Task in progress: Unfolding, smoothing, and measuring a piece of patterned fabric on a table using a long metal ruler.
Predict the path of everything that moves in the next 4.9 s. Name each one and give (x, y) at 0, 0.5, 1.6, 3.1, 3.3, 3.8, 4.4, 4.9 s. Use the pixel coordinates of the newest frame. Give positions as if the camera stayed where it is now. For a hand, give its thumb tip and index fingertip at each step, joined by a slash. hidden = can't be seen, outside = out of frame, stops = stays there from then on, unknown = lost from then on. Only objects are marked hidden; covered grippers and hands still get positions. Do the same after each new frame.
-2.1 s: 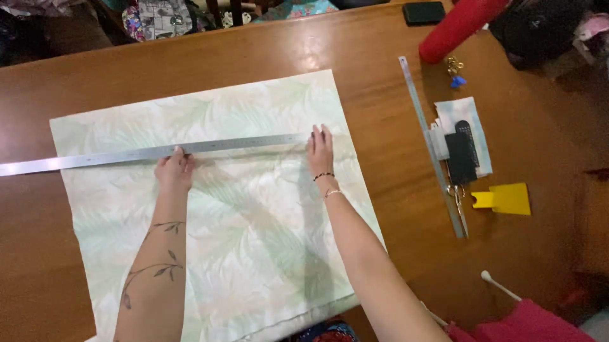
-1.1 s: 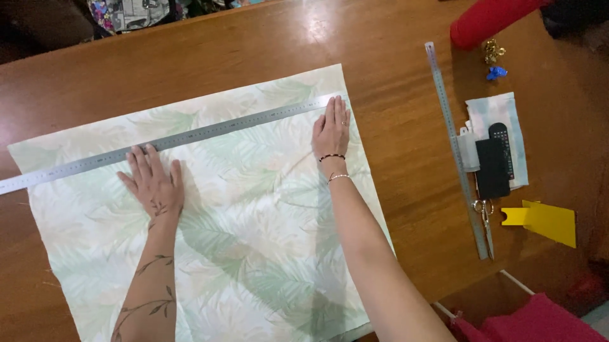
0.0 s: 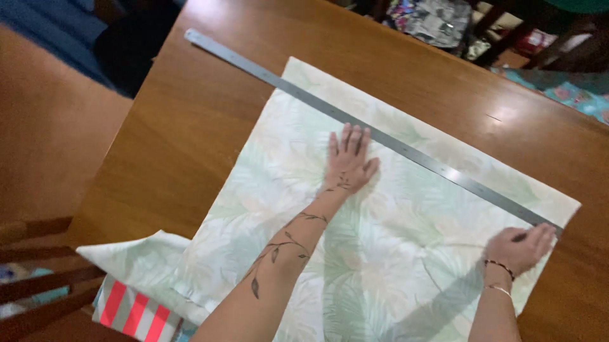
long metal ruler: (350, 121) (345, 116) (383, 188) outside outside outside outside outside
pale leaf-patterned fabric: (357, 237) (357, 237) (357, 237) (357, 237) (357, 237) (357, 237) (371, 264) (363, 288)
left hand: (378, 159)/(367, 128) (377, 157)/(365, 127) (416, 202)/(417, 194) (491, 306)/(512, 273) (491, 304)/(511, 269) (491, 299)/(511, 268) outside/(433, 327) outside/(405, 327)
right hand: (523, 230)/(546, 225) (524, 231)/(544, 223) (393, 304)/(405, 293) outside outside outside outside outside

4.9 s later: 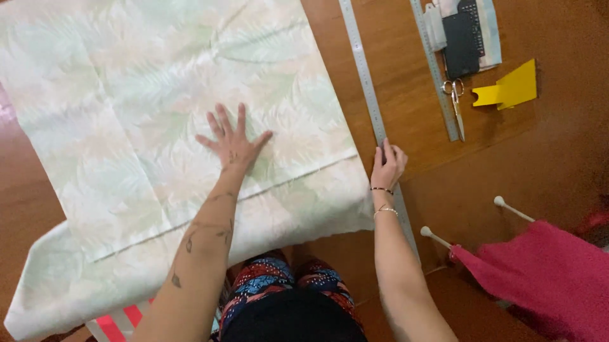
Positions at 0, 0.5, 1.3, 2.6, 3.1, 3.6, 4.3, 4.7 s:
long metal ruler: (373, 106) (378, 116) (363, 96) stops
pale leaf-patterned fabric: (186, 109) (175, 113) (182, 119) (176, 106) (178, 114) (180, 113) (178, 120) (178, 121)
left hand: (270, 133)/(242, 105) (222, 183)/(222, 179) (132, 213)/(148, 212) (133, 229)/(137, 217) (142, 229)/(144, 226) (144, 233)/(145, 226) (92, 253)/(81, 253) (93, 251)/(82, 253)
right hand: (378, 147)/(385, 138) (386, 173)/(390, 161) (321, 149)/(329, 152) (332, 161)/(334, 167) (332, 164)/(332, 170) (347, 160)/(348, 160) stops

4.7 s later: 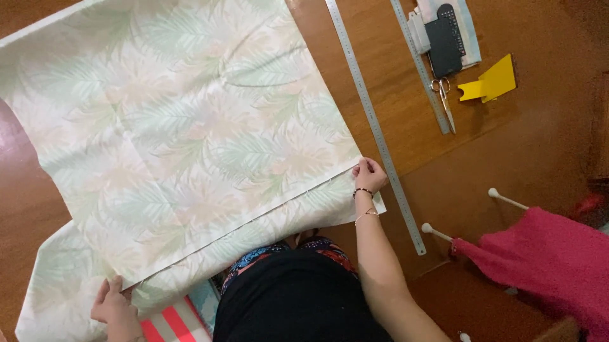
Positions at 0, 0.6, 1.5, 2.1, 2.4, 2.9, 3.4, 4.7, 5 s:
long metal ruler: (364, 96) (364, 96) (364, 96) (367, 93) (353, 60) (295, 58) (295, 60) (297, 91) (297, 90)
left hand: (119, 275)/(108, 278) (121, 274)/(107, 274) (206, 213)/(182, 209) (301, 167)/(297, 154) (292, 63)/(289, 69) (263, 5)/outside (272, 15)/outside (265, 9)/outside (268, 7)/outside
right hand: (362, 160)/(359, 160) (363, 160)/(361, 161) (364, 159)/(370, 156) (392, 179)/(397, 165) (388, 182)/(393, 172) (343, 167)/(352, 151) (303, 125)/(312, 104) (297, 150)/(318, 133) (299, 152)/(321, 135)

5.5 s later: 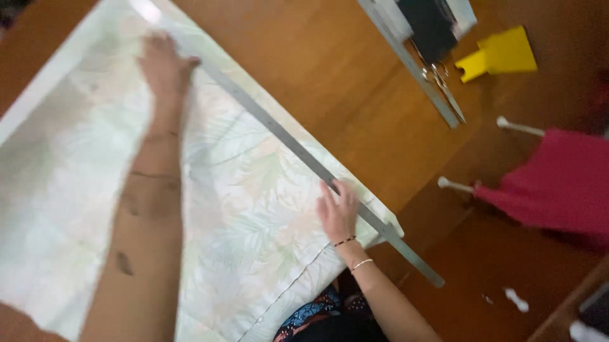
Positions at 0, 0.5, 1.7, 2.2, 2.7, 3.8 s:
long metal ruler: (274, 128) (281, 128) (315, 114) (314, 124) (301, 128) (301, 128)
pale leaf-patterned fabric: (152, 204) (152, 204) (176, 239) (168, 253) (180, 253) (195, 254)
left hand: (198, 62)/(166, 36) (263, 211)/(241, 190) (278, 262)/(249, 256) (288, 276)/(265, 267) (290, 276)/(278, 273) outside
right hand: (319, 199)/(321, 185) (332, 166)/(336, 163) (349, 141)/(352, 129) (338, 153)/(339, 141) (331, 172)/(338, 162) (333, 198)/(337, 167)

